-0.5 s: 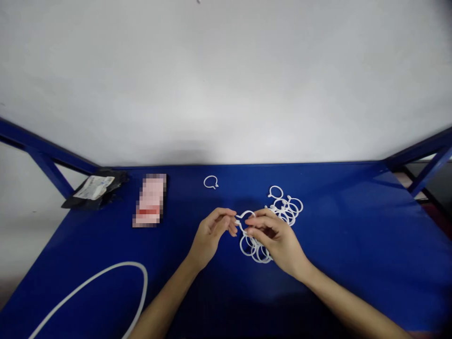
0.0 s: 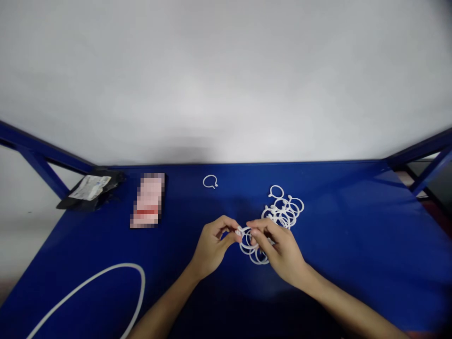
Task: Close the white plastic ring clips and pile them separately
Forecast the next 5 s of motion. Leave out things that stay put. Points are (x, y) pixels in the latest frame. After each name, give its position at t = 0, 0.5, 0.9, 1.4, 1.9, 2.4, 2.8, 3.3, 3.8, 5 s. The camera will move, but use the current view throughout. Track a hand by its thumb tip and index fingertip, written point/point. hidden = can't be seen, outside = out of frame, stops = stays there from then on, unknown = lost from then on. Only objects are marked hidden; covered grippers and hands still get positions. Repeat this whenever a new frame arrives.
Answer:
white plastic ring clip: (246, 233) (247, 243) hidden hidden hidden hidden hidden hidden hidden hidden
white plastic ring clip: (210, 181) (210, 181) (210, 181) (212, 196) (254, 237) (251, 240) (252, 243) hidden hidden hidden
pile of white plastic ring clips: (274, 222) (274, 222) (274, 222) (274, 222) (274, 222) (274, 222) (274, 222) (274, 222) (270, 230) (257, 225)
left hand: (243, 232)/(238, 231) (243, 236)/(240, 238) (217, 202)/(218, 188) (215, 201)/(217, 200) (246, 242)/(252, 242) (247, 237)/(244, 231) (246, 236)/(243, 230) (247, 233)/(247, 223) (270, 278)/(269, 230) (235, 223)/(228, 195)
right hand: (253, 232)/(247, 228) (252, 247)/(246, 247) (263, 225)/(257, 222) (265, 224)/(257, 214) (256, 234)/(247, 230) (252, 241)/(252, 245) (252, 249)/(250, 248) (269, 216)/(263, 211) (273, 207)/(272, 191) (279, 202)/(280, 184)

